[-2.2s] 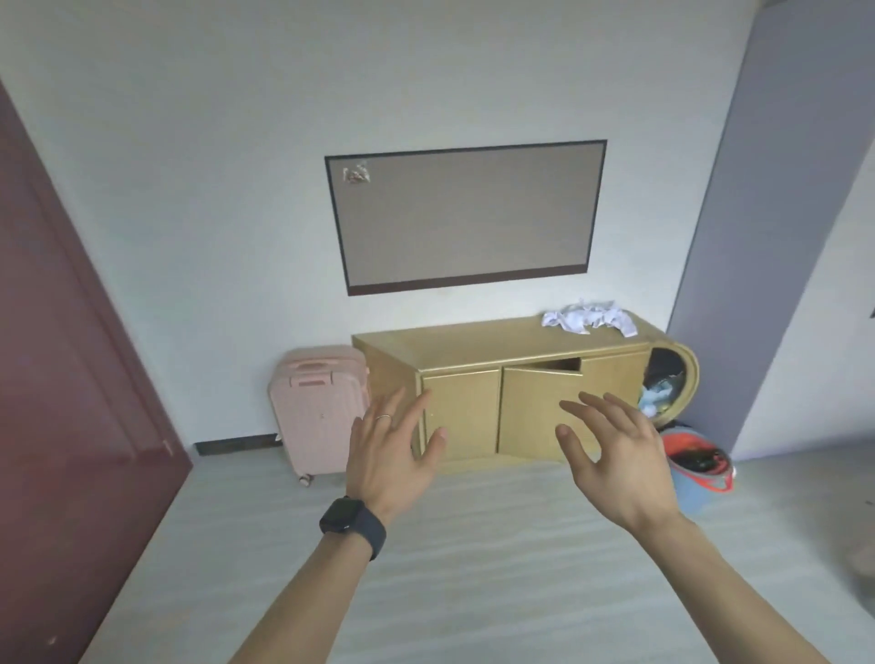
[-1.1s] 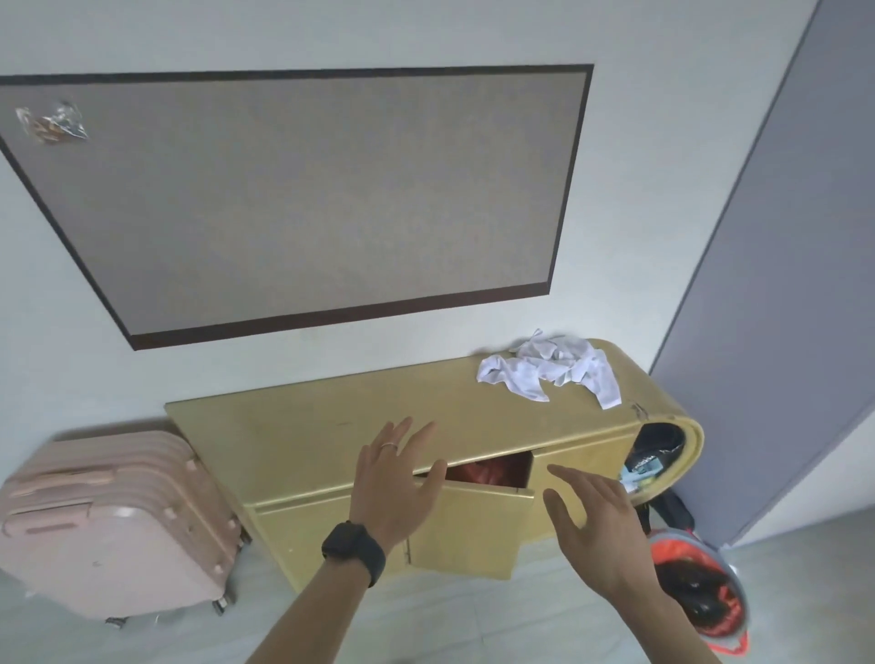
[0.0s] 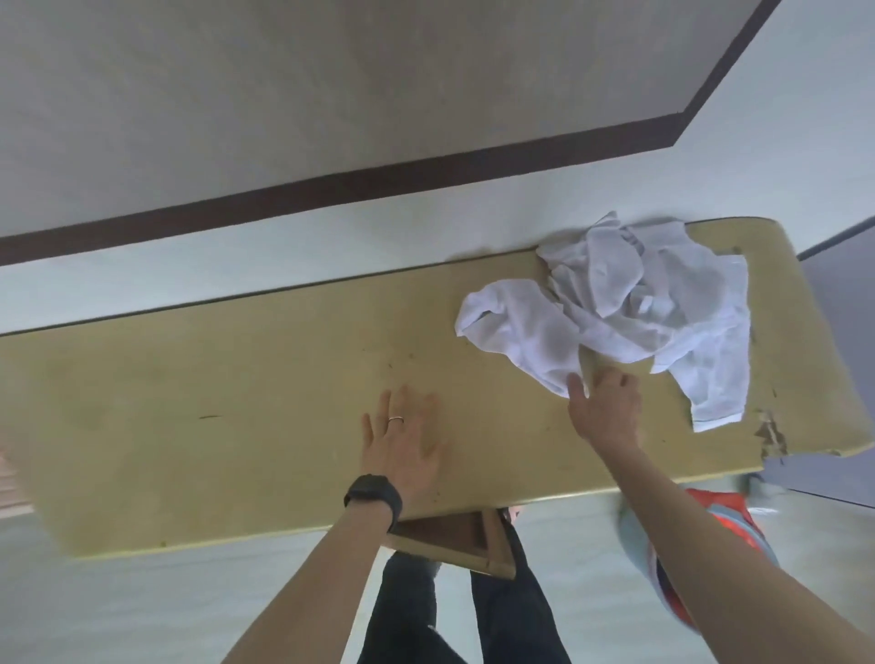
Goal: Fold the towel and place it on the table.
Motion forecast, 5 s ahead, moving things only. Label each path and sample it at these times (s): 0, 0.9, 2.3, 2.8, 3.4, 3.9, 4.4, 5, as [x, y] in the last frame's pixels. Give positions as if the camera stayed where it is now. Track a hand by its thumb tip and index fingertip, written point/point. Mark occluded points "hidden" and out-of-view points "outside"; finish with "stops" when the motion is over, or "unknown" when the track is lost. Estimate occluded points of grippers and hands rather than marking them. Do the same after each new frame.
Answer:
small white towel with red label: [526, 333] [506, 420] [341, 334] [338, 350] [359, 444] [368, 418] stops
left hand: [441, 432]/[424, 386] [474, 349]/[528, 300] [211, 293]/[229, 290] [249, 412]/[258, 396] [295, 499]/[305, 493] [292, 388]/[295, 382] [294, 384]/[298, 380] [299, 401]/[297, 402]
right hand: [572, 378]/[599, 381] [505, 350]/[493, 331] [441, 294]/[438, 291] [432, 390]/[425, 383] [436, 490]/[436, 488] [436, 378]/[433, 374] [436, 375]/[430, 373] [431, 352]/[437, 348]

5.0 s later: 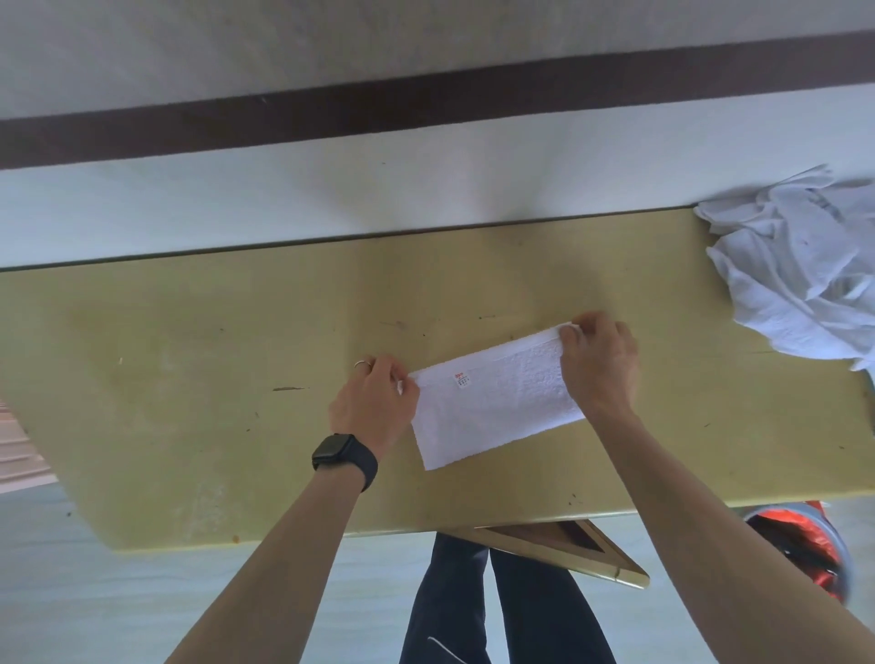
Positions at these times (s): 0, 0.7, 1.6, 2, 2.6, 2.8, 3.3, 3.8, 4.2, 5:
small white towel with red label: [495, 397] [472, 349] [478, 431] [481, 405] [475, 390] [475, 387] [476, 388] [482, 390] [485, 317] hidden
left hand: [405, 377]/[401, 378] [443, 447]/[433, 432] [430, 520]/[446, 522] [454, 414]/[447, 406] [450, 345]/[440, 350] [445, 340]/[433, 344] [442, 360]/[413, 360] [450, 365]/[427, 356] [393, 320]/[381, 313] unknown
right hand: [574, 327]/[577, 323] [513, 417]/[507, 396] [524, 523]/[521, 515] [523, 407]/[522, 414] [524, 348]/[522, 361] [520, 344]/[524, 360] [507, 363]/[533, 362] [516, 360]/[516, 360] [600, 283]/[585, 284] unknown

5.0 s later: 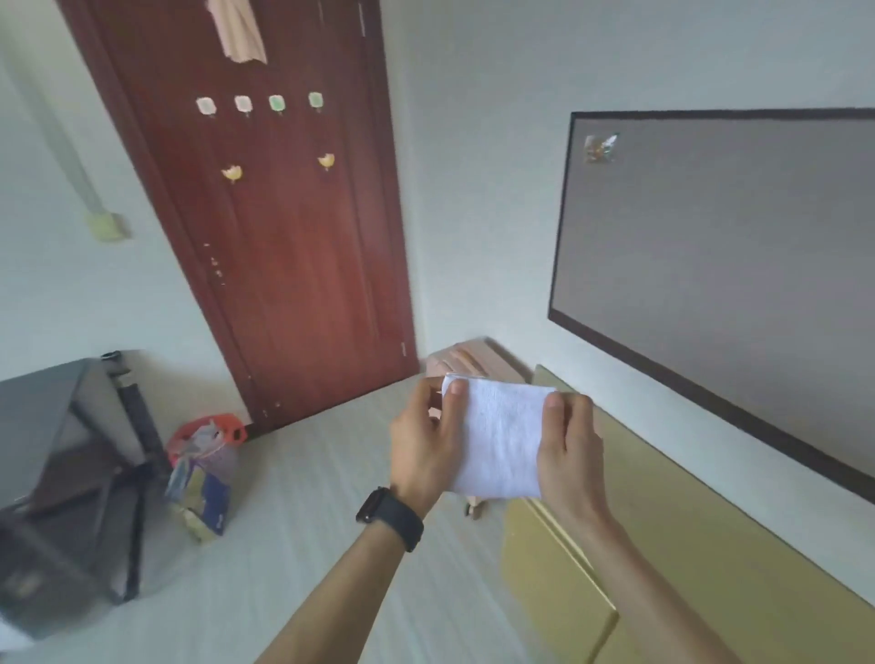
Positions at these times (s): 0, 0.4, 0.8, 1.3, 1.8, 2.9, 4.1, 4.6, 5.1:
small white towel with red label: [498, 438] outside outside outside outside outside outside outside outside
left hand: [456, 381]/[461, 397] outside outside outside outside outside outside outside outside
right hand: [555, 395]/[546, 411] [17, 514]/[26, 549] outside outside outside outside outside outside outside

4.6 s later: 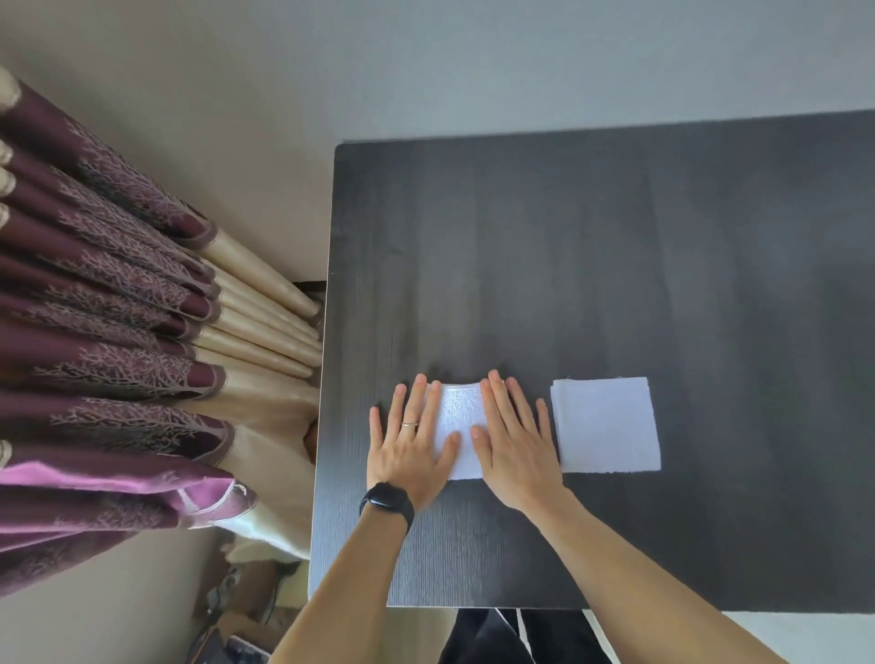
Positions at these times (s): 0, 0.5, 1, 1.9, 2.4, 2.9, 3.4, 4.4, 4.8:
small white towel with red label: [461, 429] [534, 497] hidden hidden hidden hidden hidden hidden hidden
left hand: [451, 432]/[428, 384] [744, 531]/[759, 459] unknown
right hand: [482, 423]/[491, 382] outside unknown

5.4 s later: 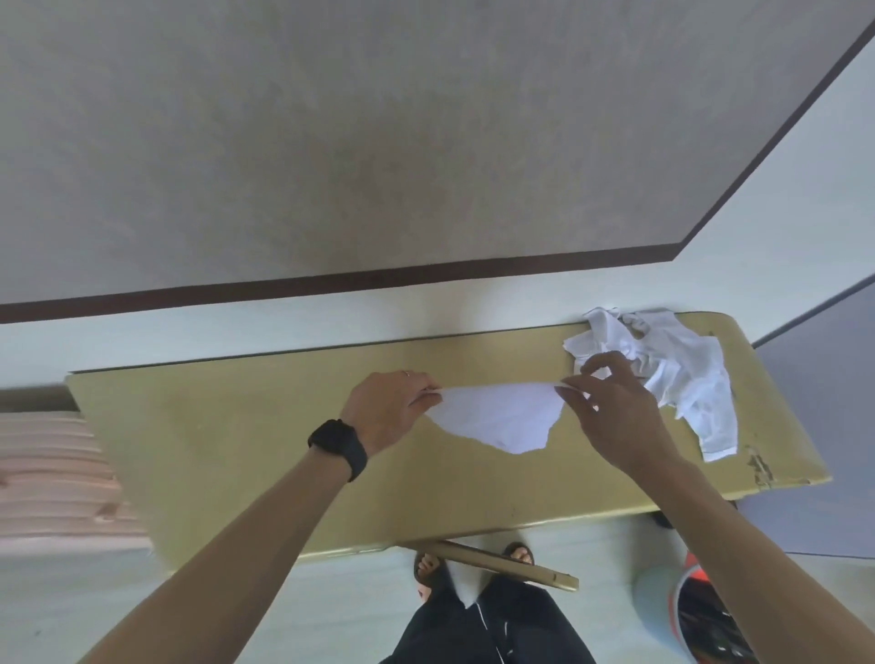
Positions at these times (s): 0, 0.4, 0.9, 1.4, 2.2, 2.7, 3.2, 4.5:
small white towel: [499, 413] [451, 370] [452, 354] [455, 480] [445, 455] [447, 450] [448, 452] [443, 426]
left hand: [435, 388]/[437, 385] [385, 337]/[386, 339] [375, 363]/[376, 366] [393, 570]/[395, 557] [382, 430]/[384, 426] [388, 422]/[390, 422] [421, 425]/[421, 417] [417, 433]/[416, 438]
right hand: [565, 392]/[565, 390] [537, 343]/[534, 339] [534, 364]/[530, 357] [534, 534]/[528, 535] [505, 423]/[500, 420] [508, 419]/[504, 421] [476, 423]/[473, 414] [445, 413]/[440, 387]

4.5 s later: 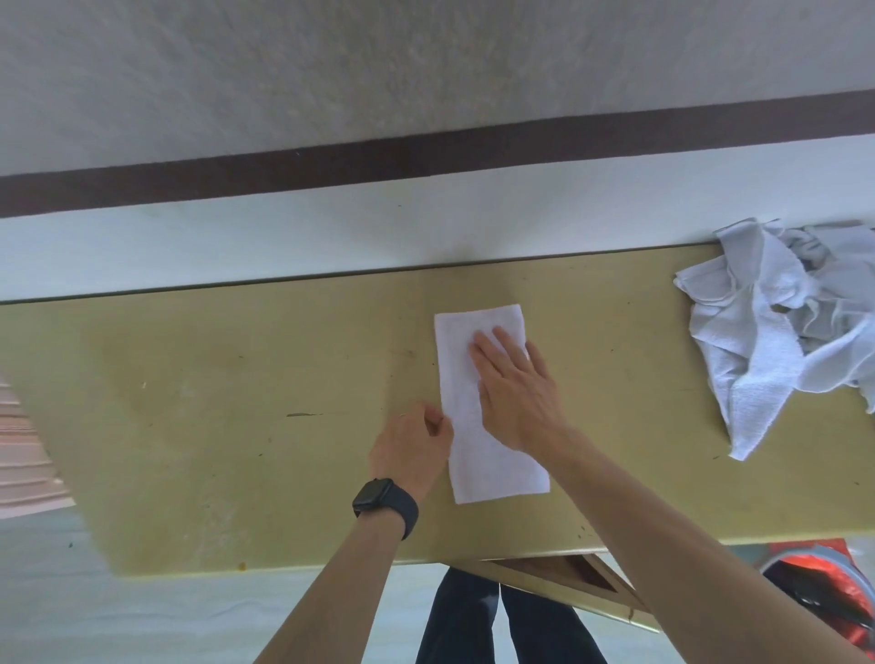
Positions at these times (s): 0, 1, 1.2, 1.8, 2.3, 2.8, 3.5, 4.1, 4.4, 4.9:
small white towel: [484, 404] [491, 461] [491, 445] [485, 414] [485, 413] [490, 411] [485, 396] hidden hidden hidden
left hand: [445, 414]/[443, 420] [450, 556]/[480, 552] [463, 529]/[477, 518] [450, 373]/[450, 365] [451, 361]/[450, 366] [453, 366]/[430, 369] [448, 385]/[439, 372] unknown
right hand: [487, 384]/[480, 342] [542, 561]/[536, 548] [549, 526]/[541, 516] [529, 377]/[523, 377] [528, 368]/[527, 381] [539, 368]/[551, 377] [523, 376]/[524, 371] unknown

